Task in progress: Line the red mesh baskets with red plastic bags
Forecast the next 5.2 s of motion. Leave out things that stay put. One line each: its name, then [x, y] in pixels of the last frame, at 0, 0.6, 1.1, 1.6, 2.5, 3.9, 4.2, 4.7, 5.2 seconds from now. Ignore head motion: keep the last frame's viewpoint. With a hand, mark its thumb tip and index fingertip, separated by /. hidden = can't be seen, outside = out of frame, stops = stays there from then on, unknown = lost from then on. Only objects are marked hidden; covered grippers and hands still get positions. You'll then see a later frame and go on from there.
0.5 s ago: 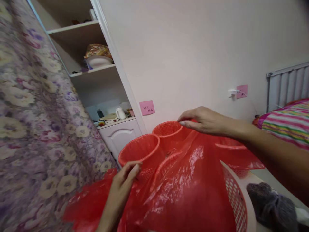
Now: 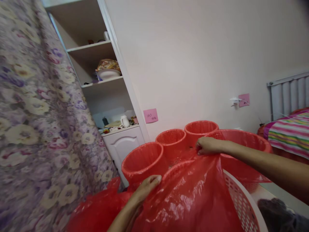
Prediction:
red plastic bag: [191, 200] [194, 192] [192, 182] [194, 182] [199, 194] [195, 191] [194, 191] [197, 188] [204, 193]
left hand: [163, 177]/[164, 178] [162, 178]/[160, 176] [151, 161]/[151, 159] [151, 160]/[148, 153] [154, 206]/[154, 208] [152, 153]/[152, 157] [125, 208]/[134, 158] [155, 172]/[145, 152] [166, 192]/[162, 187]
right hand: [201, 154]/[201, 157] [204, 149]/[198, 146] [215, 132]/[210, 128] [225, 132]/[223, 130] [228, 158]/[225, 162] [219, 128]/[215, 132] [245, 154]/[220, 129] [222, 146]/[223, 148] [221, 143]/[215, 145]

